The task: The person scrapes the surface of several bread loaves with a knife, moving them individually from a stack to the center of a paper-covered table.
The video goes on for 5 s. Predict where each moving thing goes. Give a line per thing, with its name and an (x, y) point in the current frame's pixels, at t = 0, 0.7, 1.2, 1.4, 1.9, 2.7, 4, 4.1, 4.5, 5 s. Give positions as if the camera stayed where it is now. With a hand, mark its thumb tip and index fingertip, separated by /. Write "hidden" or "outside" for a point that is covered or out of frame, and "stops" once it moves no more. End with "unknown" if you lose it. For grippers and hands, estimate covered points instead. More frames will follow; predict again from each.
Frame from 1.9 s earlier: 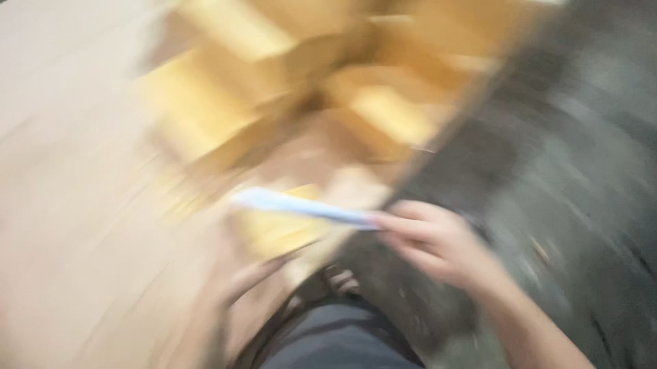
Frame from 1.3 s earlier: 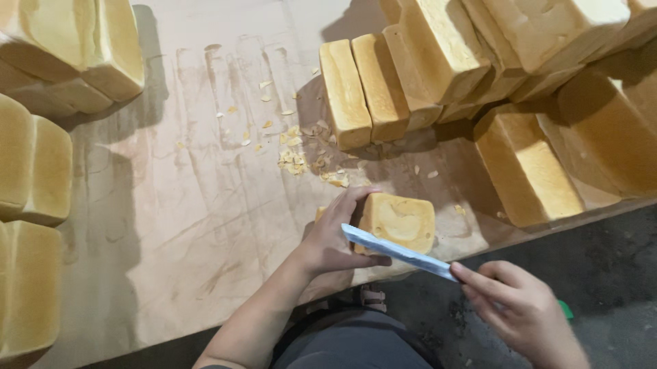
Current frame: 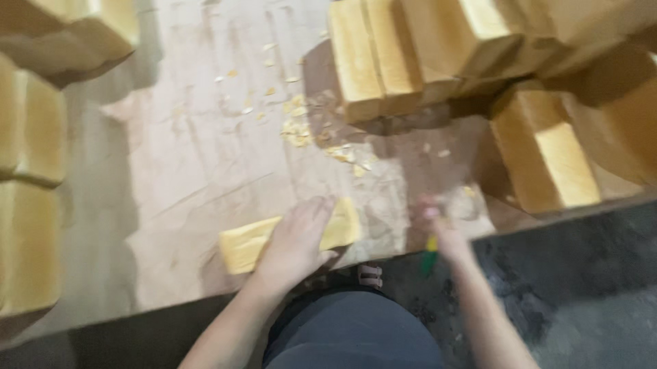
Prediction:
long knife with yellow-green handle: (433, 217) (394, 229) (352, 242) (411, 224) (399, 245) (448, 158) (344, 185) (330, 178) (366, 160) hidden
golden bread loaf: (289, 236) (306, 232) (329, 222) (316, 225) (317, 231) (309, 232) (287, 213) (287, 211) (279, 220) (275, 227)
left hand: (327, 253)/(323, 194) (318, 265)/(296, 182) (338, 261)/(310, 190) (326, 264)/(293, 193) (324, 266)/(288, 198) (330, 231)/(326, 182) (281, 261)/(266, 211) (281, 261)/(265, 211) (272, 271)/(212, 229) (270, 278)/(215, 248)
right hand: (424, 214)/(413, 207) (430, 223)/(423, 194) (402, 254)/(386, 232) (431, 245)/(421, 224) (426, 252)/(420, 234) (434, 193)/(430, 179) (368, 199)/(353, 182) (362, 194)/(347, 179) (376, 178)/(375, 151) (351, 161)/(350, 140)

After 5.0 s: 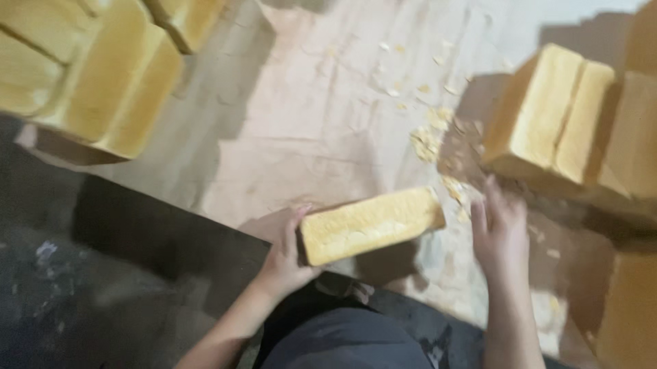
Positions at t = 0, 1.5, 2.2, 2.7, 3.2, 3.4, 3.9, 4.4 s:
long knife with yellow-green handle: hidden (501, 248) (322, 135) (371, 150) (412, 175) (412, 175) (412, 175) (462, 200)
golden bread loaf: (372, 225) (371, 164) (218, 46) (213, 37) (253, 75) stops
golden bread loaf: outside outside outside outside outside outside (382, 226) (384, 244)
left hand: (330, 261)/(308, 208) (330, 184)/(318, 131) (232, 110)/(208, 70) (220, 115)/(199, 71) (321, 209)/(316, 171) (360, 247)/(368, 215) (418, 254)/(458, 214) (364, 289)/(367, 211)
right hand: (469, 208)/(483, 189) (490, 264)/(490, 249) (330, 162)/(330, 152) (371, 162)/(377, 159) outside outside (465, 283)/(470, 245) (452, 232)/(465, 207)

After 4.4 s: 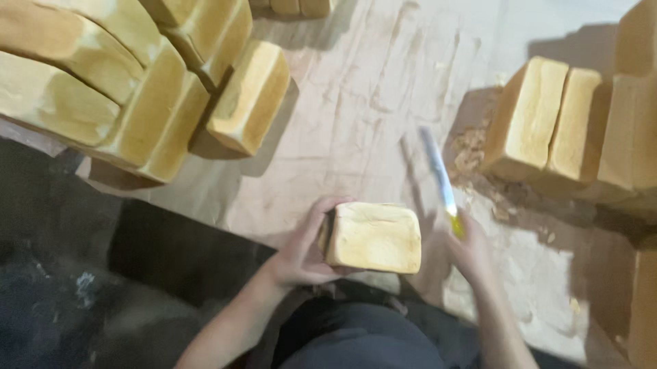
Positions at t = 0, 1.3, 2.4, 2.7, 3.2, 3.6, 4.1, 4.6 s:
long knife with yellow-green handle: (448, 200) (541, 315) (421, 268) (464, 275) (522, 296) (450, 278) (468, 240) (438, 231)
golden bread loaf: (374, 238) (384, 234) (418, 266) (409, 258) (397, 251) (401, 249) (404, 254) (350, 237)
left hand: (358, 279)/(354, 206) (379, 264)/(358, 192) (409, 308)/(400, 227) (399, 296)/(384, 214) (385, 294)/(375, 214) (384, 293)/(372, 214) (392, 295)/(396, 211) (322, 290)/(310, 221)
right hand: (444, 232)/(453, 208) (522, 319)/(535, 296) (465, 311)/(456, 283) (493, 306)/(493, 282) (510, 313)/(514, 289) (487, 315)/(485, 294) (450, 249)/(442, 241) (423, 254)/(425, 232)

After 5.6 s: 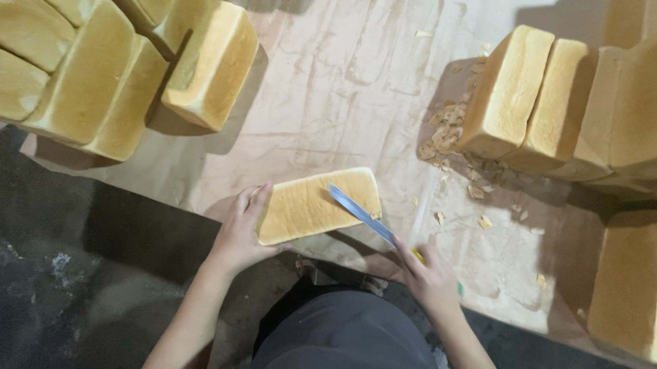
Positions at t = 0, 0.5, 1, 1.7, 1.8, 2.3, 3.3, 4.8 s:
long knife with yellow-green handle: (392, 239) (410, 239) (479, 215) (422, 207) (424, 209) (436, 211) (416, 229) (434, 230)
golden bread loaf: (319, 206) (318, 211) (316, 209) (304, 199) (296, 187) (309, 203) (316, 211) (285, 160)
left hand: (288, 250)/(270, 183) (287, 256)/(249, 188) (286, 249)/(257, 192) (262, 204)/(254, 182) (246, 198)/(239, 179) (266, 235)/(270, 209) (278, 235)/(278, 199) (280, 200)/(267, 141)
right hand: (403, 259)/(396, 237) (400, 244)/(412, 219) (460, 222)/(472, 206) (409, 223)/(404, 211) (409, 224)/(404, 211) (423, 231)/(425, 213) (426, 247)/(417, 225) (420, 234)/(419, 218)

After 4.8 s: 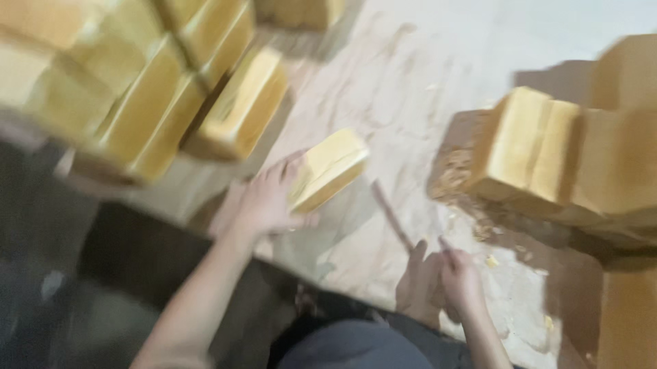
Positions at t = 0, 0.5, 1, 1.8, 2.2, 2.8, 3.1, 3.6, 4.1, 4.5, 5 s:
long knife with yellow-green handle: (447, 249) (441, 246) (441, 246) (501, 281) (446, 294) (478, 293) (448, 272) (465, 231) (501, 337) (449, 290) (455, 332)
golden bread loaf: (323, 171) (295, 106) (291, 101) stops
golden bread loaf: (630, 318) (630, 318) (546, 274) (443, 264) (458, 268) (431, 266) (423, 267) (427, 280) (424, 275) (420, 280) (421, 267)
left hand: (309, 210)/(301, 156) (286, 146)/(261, 109) (335, 207)/(299, 135) (426, 307)/(434, 223) (440, 309)/(449, 229) (411, 301)/(412, 223) (400, 303)/(402, 222) (404, 316)/(414, 236) (401, 310)/(410, 232) (395, 312)/(403, 230) (398, 302)/(407, 229)

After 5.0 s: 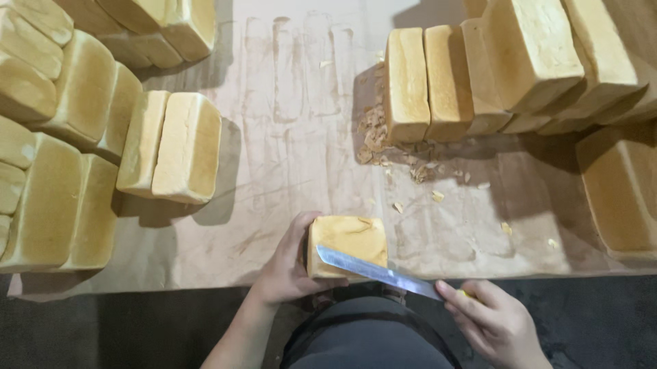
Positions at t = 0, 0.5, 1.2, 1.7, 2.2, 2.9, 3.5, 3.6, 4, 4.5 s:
long knife with yellow-green handle: (419, 288) (469, 249) (408, 182) (418, 216) (366, 267) (373, 246) (401, 262) (402, 264) (459, 232) (390, 192)
golden bread loaf: (347, 247) (338, 243) (308, 254) (305, 249) (340, 235) (354, 248) (349, 242) (348, 244) (341, 235) (304, 223)
left hand: (344, 288)/(324, 219) (337, 282)/(316, 216) (283, 290)/(263, 229) (313, 282)/(291, 212) (345, 275)/(309, 210) (364, 290)/(334, 222) (355, 282)/(323, 216) (355, 283)/(322, 216) (344, 274)/(313, 202) (305, 280)/(279, 220)
right hand: (456, 311)/(445, 286) (478, 279)/(479, 253) (389, 207)/(381, 199) (429, 239)/(415, 214) (410, 281)/(385, 260) (415, 264)/(395, 245) (440, 287)/(429, 266) (442, 285)/(430, 263) (469, 252)/(464, 233) (382, 213)/(377, 198)

